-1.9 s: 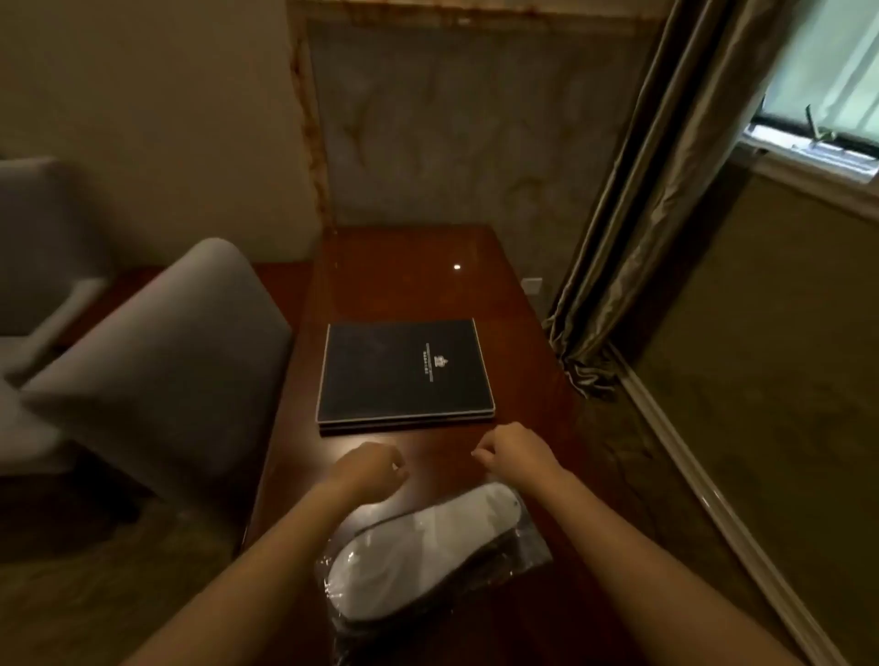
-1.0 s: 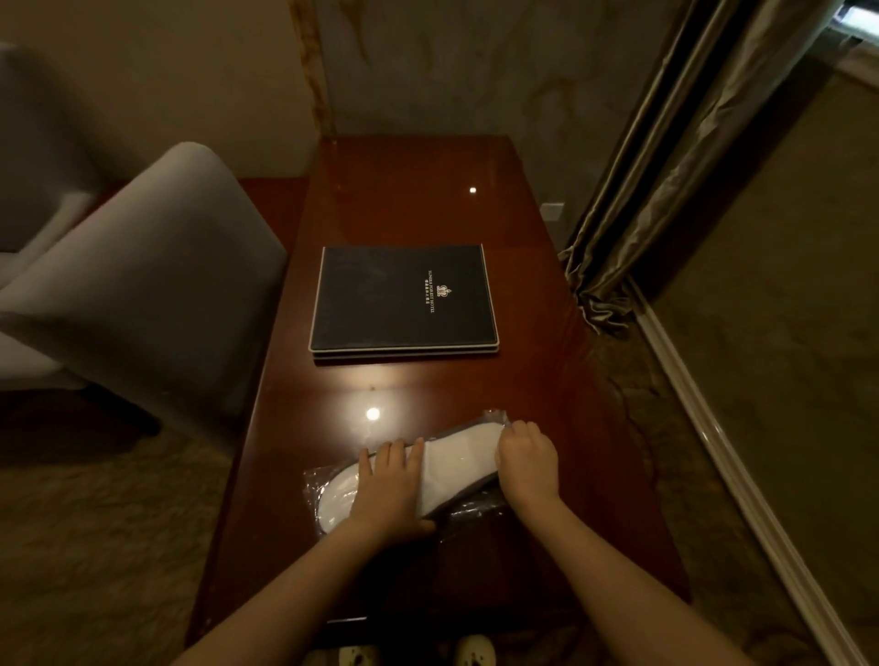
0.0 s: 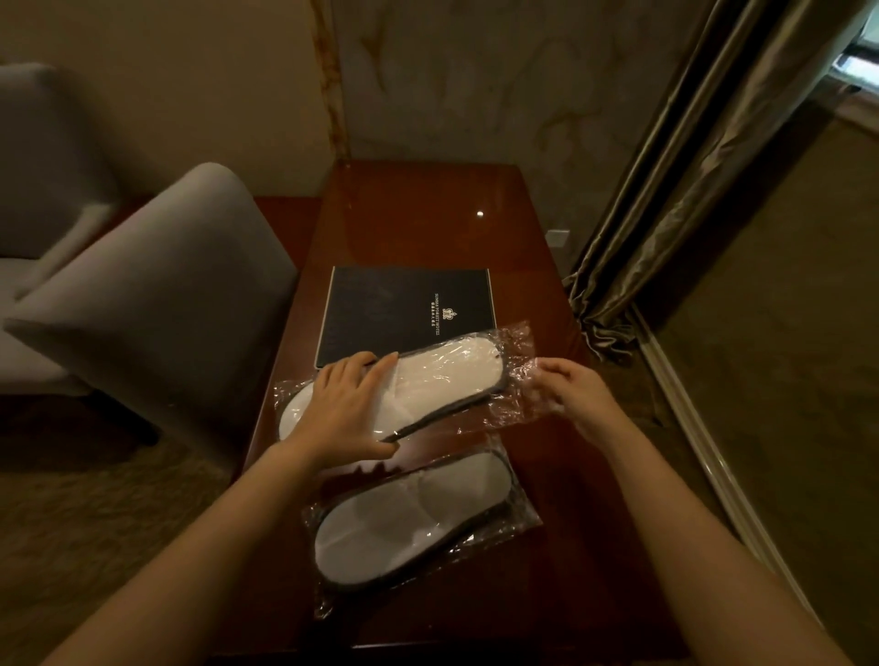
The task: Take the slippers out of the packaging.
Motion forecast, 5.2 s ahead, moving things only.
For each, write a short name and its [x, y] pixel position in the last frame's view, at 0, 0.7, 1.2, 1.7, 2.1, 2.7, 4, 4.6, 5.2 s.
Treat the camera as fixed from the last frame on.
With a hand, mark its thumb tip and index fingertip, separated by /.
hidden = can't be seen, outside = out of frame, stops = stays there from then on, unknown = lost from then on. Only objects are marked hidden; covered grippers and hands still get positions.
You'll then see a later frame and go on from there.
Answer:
white slipper with grey trim: [401, 390] [390, 368] [392, 366] [405, 361] [484, 319] [494, 235] [377, 330] stops
stacked pair of white slippers: [412, 518] [412, 518] [412, 518] [412, 518] [412, 518] [412, 518] [426, 503] [410, 516] [366, 430]
clear plastic slipper bag: [412, 391] [396, 373] [386, 372] [387, 365] [380, 354] [395, 353] [351, 385] stops
clear plastic slipper bag: [423, 523] [423, 523] [423, 523] [423, 523] [423, 523] [423, 523] [432, 509] [402, 520] [362, 435]
left hand: [400, 448]/[395, 353] [391, 431]/[379, 332] [361, 430]/[357, 331] [366, 421]/[369, 326] [380, 384]/[372, 323] [388, 399]/[370, 345] [455, 529]/[434, 441] [441, 476]/[416, 441] [391, 376]/[378, 365]
right hand: [532, 372]/[526, 365] [489, 316]/[473, 328] [497, 337]/[496, 307] [491, 380]/[465, 292] [539, 362]/[536, 283] [530, 319]/[555, 260] [492, 440]/[505, 427] [480, 444]/[487, 435] [482, 336]/[483, 343]

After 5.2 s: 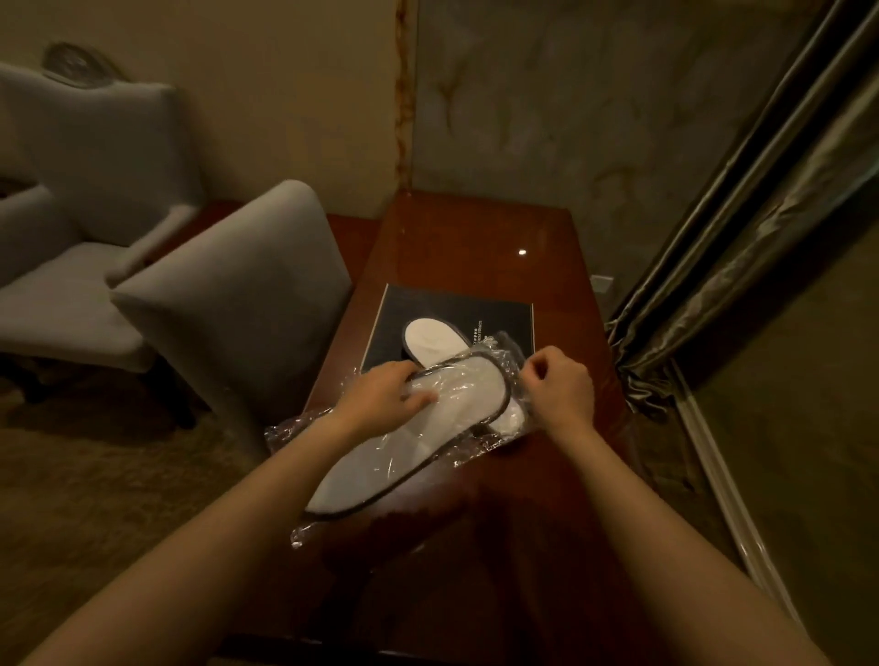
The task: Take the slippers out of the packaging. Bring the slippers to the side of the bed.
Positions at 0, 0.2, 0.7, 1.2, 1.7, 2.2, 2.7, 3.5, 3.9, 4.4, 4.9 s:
white slipper with grey trim: [439, 343] [439, 343] [439, 343] [439, 343] [439, 343] [439, 343] [439, 343] [488, 349] [504, 334] [429, 328] outside
stacked pair of white slippers: [409, 434] [391, 431] [392, 428] [403, 425] [450, 433] [458, 440] [564, 358] [539, 361] [546, 353] [476, 313] [91, 395]
clear plastic slipper bag: [405, 438] [397, 434] [398, 432] [402, 430] [401, 441] [396, 452] [388, 474] [416, 516] stops
left hand: [437, 388]/[424, 377] [420, 389]/[414, 379] [417, 385]/[414, 379] [421, 383]/[417, 379] [425, 399]/[427, 393] [418, 412]/[421, 409] [400, 449]/[406, 429] [473, 383]/[436, 389] [472, 366]/[461, 365] [398, 350]/[380, 337] outside
right hand: [527, 363]/[526, 370] [521, 375]/[518, 378] [494, 350]/[484, 377] [483, 361]/[481, 367] [498, 448]/[471, 359] [510, 475]/[477, 369] [581, 373]/[590, 350] [554, 375]/[560, 385] [559, 367]/[562, 375] [487, 326]/[491, 329] [133, 401]/[147, 396]

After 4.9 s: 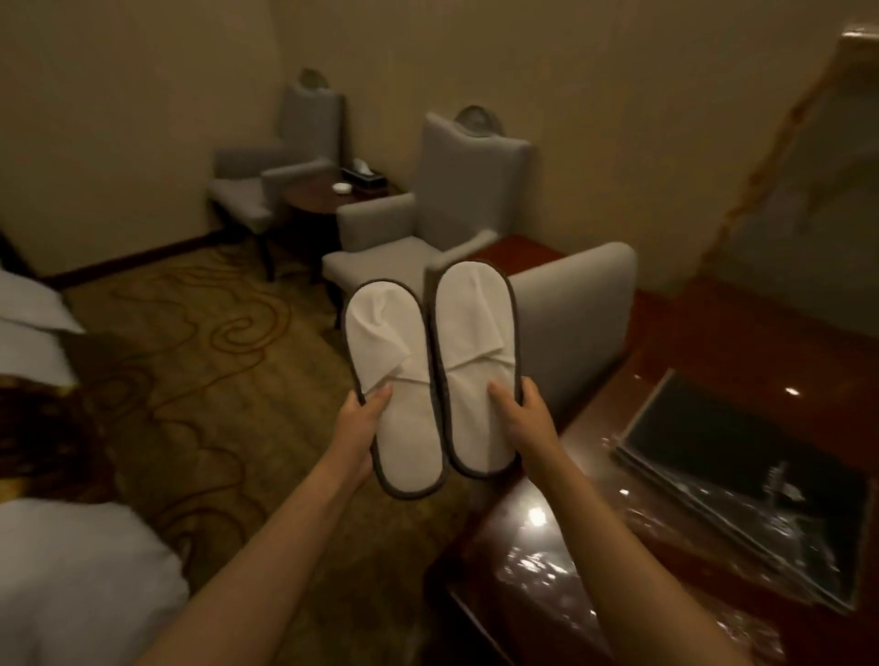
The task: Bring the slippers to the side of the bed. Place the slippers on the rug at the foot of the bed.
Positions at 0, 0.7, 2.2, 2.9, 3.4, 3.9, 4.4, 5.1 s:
white slipper with grey trim: [396, 384] [116, 369] [73, 297] [150, 397] [157, 423] [121, 354] [52, 292] outside
stacked pair of white slippers: [477, 365] [239, 367] [112, 326] [158, 430] [148, 455] [145, 432] stops
left hand: [391, 385]/[388, 378] [158, 404]/[157, 412] [100, 348]/[97, 361] [175, 432]/[168, 437] [173, 451]/[171, 463] [162, 410]/[157, 421] [65, 341]/[49, 350] outside
right hand: [490, 381]/[494, 381] [242, 364]/[253, 366] [117, 312]/[115, 318] [160, 419]/[157, 422] [156, 441]/[152, 437] [142, 394]/[119, 408] [49, 334]/[39, 346] outside

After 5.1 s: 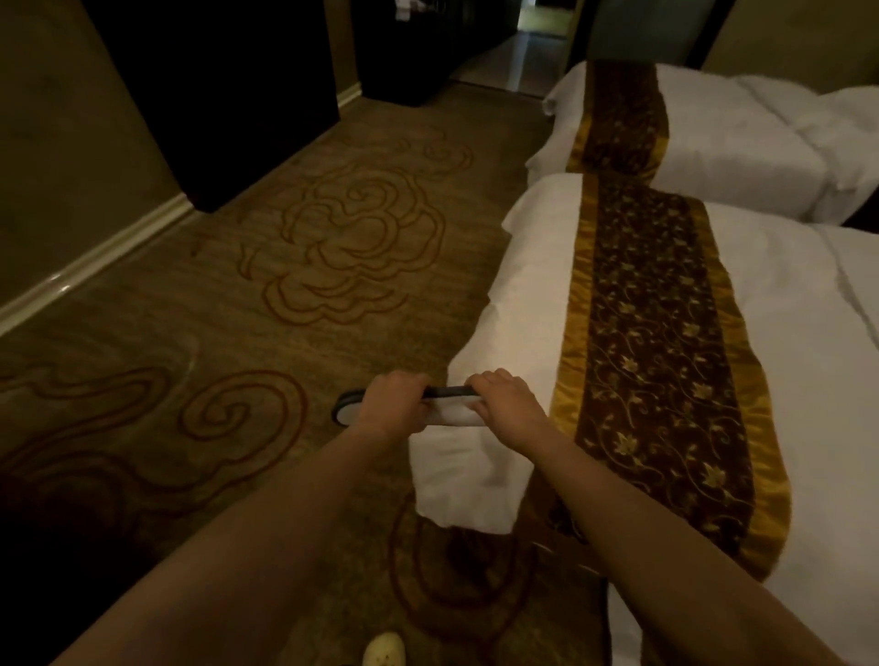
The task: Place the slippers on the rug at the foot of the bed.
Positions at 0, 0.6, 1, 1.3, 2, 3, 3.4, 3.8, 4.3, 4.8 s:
white slipper with grey trim: [446, 411] [355, 262] [363, 175] [385, 142] [449, 98] [552, 79] [590, 84] [634, 94] [675, 143] [665, 229]
left hand: [427, 400]/[424, 389] [342, 258]/[338, 257] [355, 172]/[351, 173] [376, 141]/[374, 141] [445, 95]/[443, 96] [551, 75]/[550, 78] [589, 81]/[589, 82] [632, 93]/[633, 95] [676, 141]/[673, 147] [662, 229]/[662, 230]
right hand: [470, 395]/[465, 384] [374, 257]/[372, 252] [381, 174]/[380, 171] [400, 139]/[399, 139] [461, 99]/[461, 100] [562, 82]/[563, 83] [599, 87]/[602, 90] [644, 97]/[648, 98] [688, 147]/[689, 147] [666, 230]/[670, 239]

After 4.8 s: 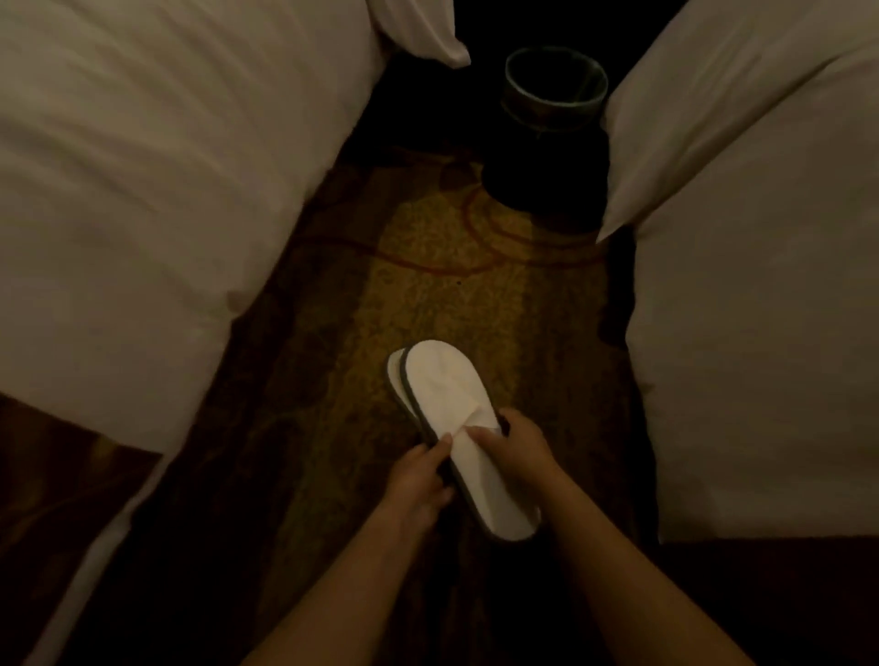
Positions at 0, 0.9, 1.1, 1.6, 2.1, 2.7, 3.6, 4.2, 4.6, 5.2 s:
white slipper with grey trim: [464, 428] [479, 390] [480, 389] [484, 400] [484, 400] [484, 400] [484, 397] [487, 402] stops
white slipper with grey trim: [400, 382] [466, 485] [466, 488] [427, 430] [455, 481] [466, 526] stops
left hand: [454, 436]/[458, 439] [454, 494]/[456, 491] [455, 495]/[453, 492] [434, 437]/[432, 432] [379, 437]/[364, 420] [399, 488]/[380, 476] [424, 398]/[415, 374] [429, 411]/[423, 392] [432, 415]/[424, 396] [427, 469]/[414, 461]
right hand: [468, 425]/[487, 409] [493, 371]/[484, 359] [496, 376]/[490, 359] [480, 483]/[454, 431] [502, 491]/[494, 486] [536, 531]/[544, 512] [554, 436]/[559, 406] [559, 452]/[559, 418] [564, 459]/[561, 423] [539, 501]/[559, 484]

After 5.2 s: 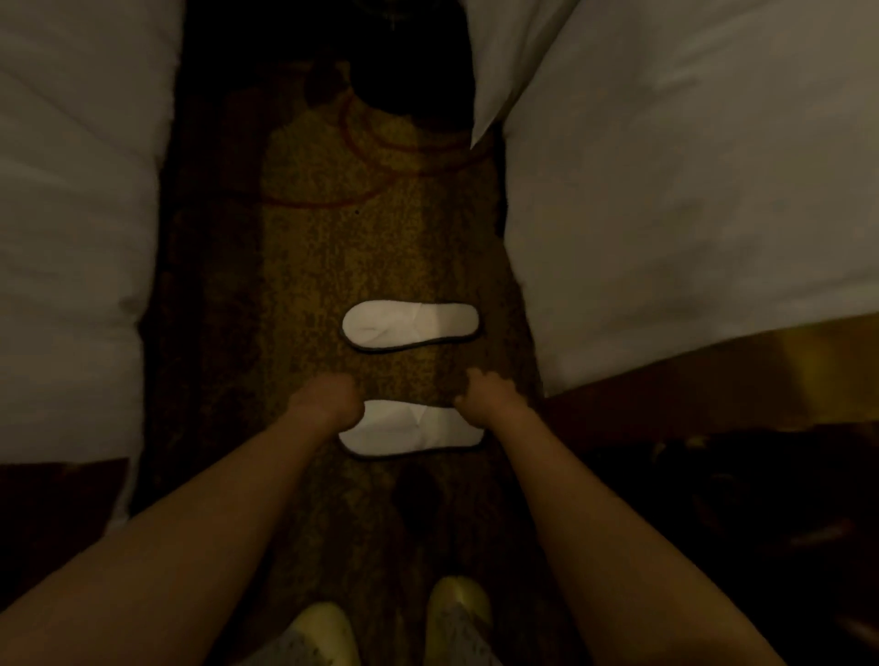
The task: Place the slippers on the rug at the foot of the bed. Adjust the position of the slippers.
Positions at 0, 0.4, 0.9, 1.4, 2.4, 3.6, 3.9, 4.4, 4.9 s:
left hand: [359, 398]/[350, 393] [468, 440]/[416, 407] unknown
right hand: [454, 395]/[470, 376] [679, 516]/[679, 395] unknown

